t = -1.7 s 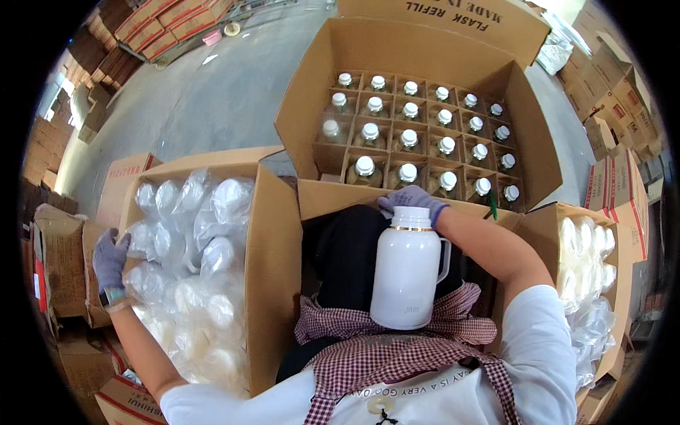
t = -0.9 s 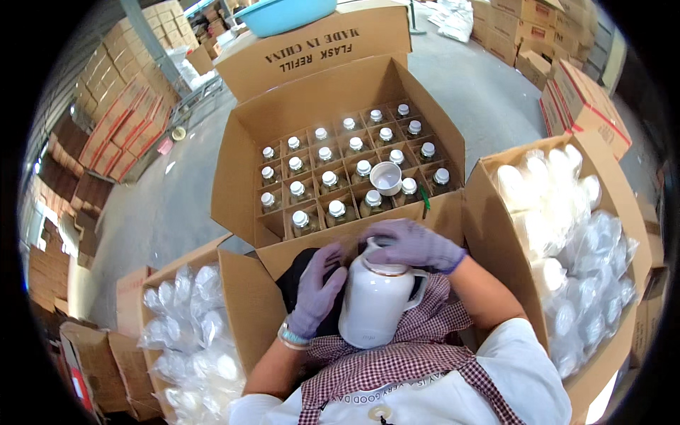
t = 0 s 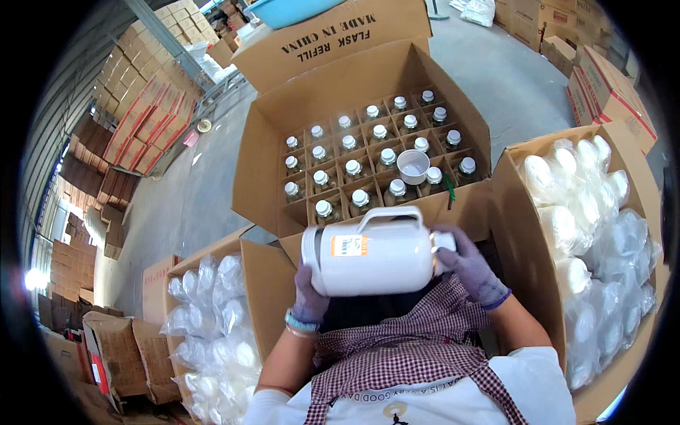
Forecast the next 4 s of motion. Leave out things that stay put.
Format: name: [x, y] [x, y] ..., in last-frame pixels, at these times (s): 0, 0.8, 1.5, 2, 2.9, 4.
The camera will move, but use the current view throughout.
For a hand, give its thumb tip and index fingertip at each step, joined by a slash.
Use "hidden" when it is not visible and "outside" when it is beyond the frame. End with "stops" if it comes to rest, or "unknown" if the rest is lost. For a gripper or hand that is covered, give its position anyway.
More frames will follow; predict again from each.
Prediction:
white flask shell with handle: [374, 258] [436, 209] [386, 290] [345, 269] [326, 316] [332, 314]
white base cap with black center: [310, 258] [352, 135] stops
glass flask refill with white stopper: [325, 211] [309, 209] [349, 326] [351, 322] [359, 310] [348, 334]
left hand: [304, 264]/[317, 231] [309, 210]/[292, 195] [343, 354]/[328, 331] [321, 300]/[299, 275] [344, 315]/[336, 277] [301, 319]/[312, 301]
right hand: [437, 252]/[434, 231] [496, 215]/[491, 196] [410, 242]/[403, 237] [397, 257]/[393, 216] [338, 341]/[329, 278] [356, 347]/[314, 325]

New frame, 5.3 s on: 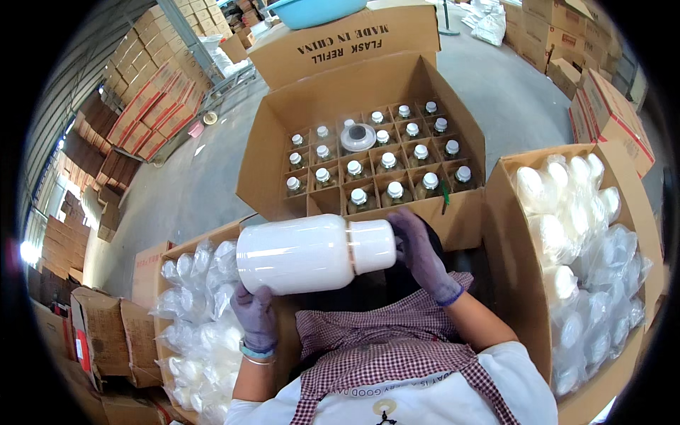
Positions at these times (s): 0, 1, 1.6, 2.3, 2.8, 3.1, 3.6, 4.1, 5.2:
white flask shell with handle: [297, 255] [364, 256] [360, 264] [360, 264] [360, 270] [359, 274] [361, 269] [374, 271] [369, 306]
white cup lid: [372, 245] hidden [373, 306] [373, 306] [375, 309] [372, 317] [370, 316] hidden hidden
white base cap with black center: [358, 136] [366, 141] [304, 187] [344, 211] [351, 228] [349, 238] [350, 226] [360, 235] [360, 269]
left hand: [272, 290]/[266, 272] [334, 226]/[353, 233] [313, 204]/[312, 188] [344, 240]/[341, 213] [340, 251]/[350, 244] [338, 248]/[340, 234] [327, 225]/[347, 230] [374, 271]/[375, 242] [366, 312]/[371, 265]
right hand: [404, 244]/[393, 219] [372, 143]/[358, 129] [335, 191]/[334, 168] [368, 208]/[363, 190] [370, 235]/[359, 237] [377, 232]/[361, 236] [359, 250]/[359, 229] [385, 227]/[365, 231] [396, 311]/[349, 271]

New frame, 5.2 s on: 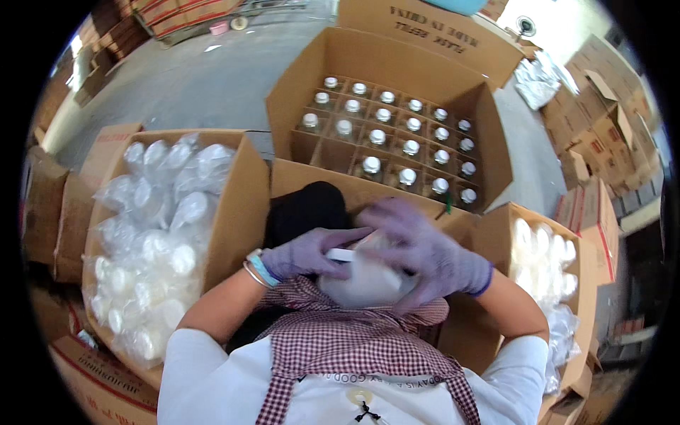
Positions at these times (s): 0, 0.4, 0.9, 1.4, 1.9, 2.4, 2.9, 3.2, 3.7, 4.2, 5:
white flask shell with handle: [363, 278] [378, 268] [377, 248] [370, 277] [367, 286] [392, 268] [367, 251] stops
white base cap with black center: [385, 239] [399, 234] [393, 222] [396, 279] [392, 286] [419, 257] hidden hidden hidden hidden hidden
green hand tool: [447, 203] [447, 203] [447, 213] [476, 196] [414, 321] [437, 236] [452, 202] [453, 208] stops
clear plastic bag: [192, 210] [192, 210] [192, 210] [192, 210] [192, 210] [192, 210] [192, 210] [192, 210] [231, 175] [372, 121] [362, 156]
left hand: [355, 282]/[373, 238] [359, 284]/[372, 229] [360, 272]/[347, 221] [345, 265]/[374, 242] [351, 264]/[382, 249] [370, 286]/[367, 239] [386, 276]/[388, 269] [277, 235]/[263, 201] [215, 97]/[223, 102] [369, 105]/[379, 101] [328, 161]/[323, 152]
right hand: [392, 293]/[368, 236] [389, 278]/[381, 229] [437, 188]/[443, 188] [470, 203]/[467, 195] [419, 307]/[419, 299] [429, 241]/[435, 239] [454, 203]/[464, 199] [464, 209]/[473, 199] [403, 194]/[409, 158] [405, 113]/[423, 92] [377, 184]/[376, 183]

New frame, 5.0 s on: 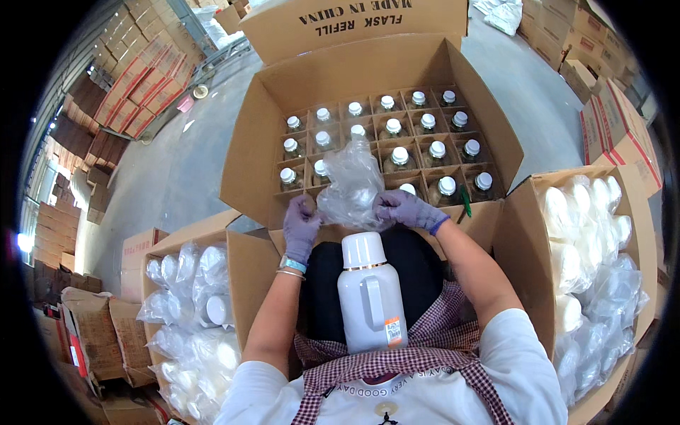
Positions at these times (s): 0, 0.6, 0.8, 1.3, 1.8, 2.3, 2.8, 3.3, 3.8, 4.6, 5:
white flask shell with handle: [372, 308] [372, 308] [372, 308] [372, 292] [195, 310] [208, 282] [213, 301] [203, 308] hidden hidden hidden
clear plastic bag: [351, 188] [353, 263] [374, 264] [383, 271] [192, 307] [205, 272] [209, 292] [201, 302] hidden hidden hidden
white flask shell with handle: [220, 317] [220, 317] [220, 317] [220, 317] [220, 317] [220, 317] [232, 319] [219, 323] [238, 300] [297, 260] [328, 255]
white cup lid: [217, 309] [217, 309] [217, 309] [217, 309] [217, 309] [217, 309] [224, 312] [198, 312] [298, 276] [413, 197] [413, 197]
white base cap with black center: hidden hidden hidden hidden hidden hidden hidden hidden [186, 319] [232, 266] [267, 250]
left hand: [319, 210]/[311, 203] [348, 339]/[342, 332] [351, 321]/[349, 313] [381, 288]/[359, 261] [182, 319]/[174, 305] [212, 306]/[201, 291] [214, 321]/[210, 316] [203, 324]/[202, 316] [225, 343]/[195, 313] [231, 287]/[235, 263] [255, 255]/[276, 238]
right hand: [375, 213]/[375, 211] [404, 330]/[404, 323] [405, 335]/[407, 331] [397, 355]/[389, 353] [386, 357]/[375, 351] [370, 348]/[362, 342] [236, 322]/[220, 305] [210, 320]/[193, 290] [292, 245]/[287, 261] [362, 273]/[354, 225] [391, 278]/[398, 233]

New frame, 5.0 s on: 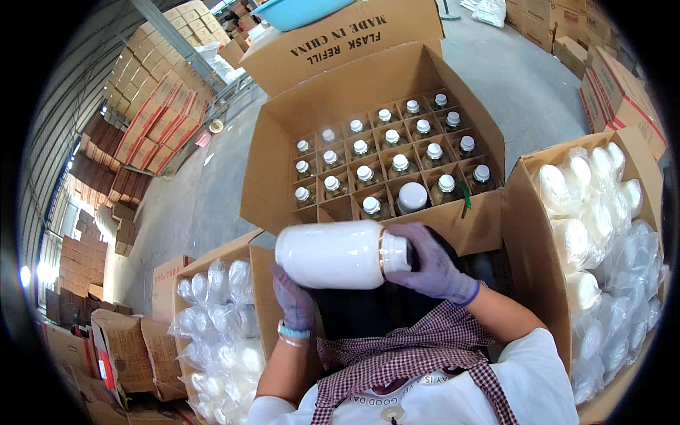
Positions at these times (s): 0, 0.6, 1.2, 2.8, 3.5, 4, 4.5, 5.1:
white flask shell with handle: [335, 255] [412, 266] [442, 267] [334, 320] [336, 328] [339, 329] [342, 331] [342, 336]
white base cap with black center: [282, 255] [350, 120] stops
glass flask refill with white stopper: [371, 207] [368, 210] [315, 241] [372, 318] [357, 328] [360, 327] [365, 327] [368, 335]
left hand: [273, 262]/[292, 248] [373, 223]/[358, 202] [316, 250]/[296, 219] [363, 327]/[341, 284] [373, 335]/[359, 295] [372, 337]/[358, 299] [371, 340]/[358, 302] [376, 341]/[364, 305]
right hand: [393, 271]/[395, 229] [425, 319]/[404, 295] [507, 233]/[486, 177] [349, 335]/[358, 279] [342, 353]/[351, 312] [348, 356]/[353, 315] [350, 358]/[356, 315] [354, 366]/[355, 323]

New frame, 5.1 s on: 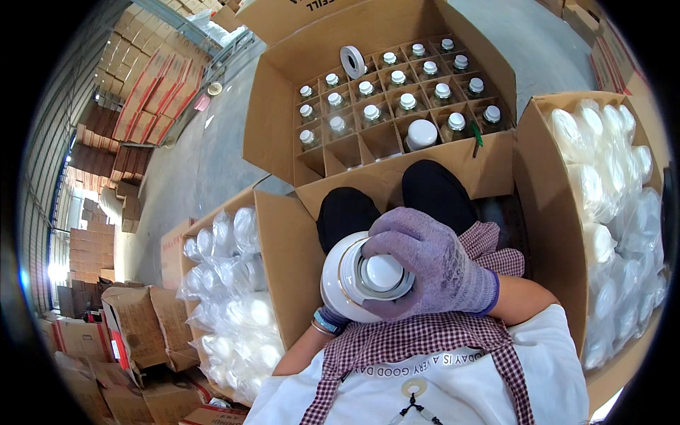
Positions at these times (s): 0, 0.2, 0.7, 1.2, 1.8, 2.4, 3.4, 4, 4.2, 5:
white flask shell with handle: [355, 276] [354, 277] [351, 267] [353, 267] [356, 275] [344, 261] [354, 273] [354, 271] [351, 267] [373, 280]
glass flask refill with white stopper: [382, 272] [384, 272] [383, 258] [386, 259] [385, 264] [381, 252] [378, 264] [391, 269] [391, 264] [405, 285]
left hand: [389, 285]/[376, 246] [389, 284]/[376, 246] [389, 280]/[376, 243] [389, 279]/[377, 243] [391, 286]/[384, 251] [366, 282]/[351, 253] [380, 287]/[370, 253] [376, 290]/[364, 255] [369, 287]/[355, 253] [319, 267]/[358, 255]
right hand: [369, 306]/[370, 253] [374, 301]/[370, 253] [374, 288]/[369, 241] [374, 285]/[373, 240] [373, 290]/[375, 246] [365, 271]/[379, 231] [371, 287]/[382, 241] [381, 290]/[391, 238] [376, 283]/[390, 232] [406, 258]/[408, 246]

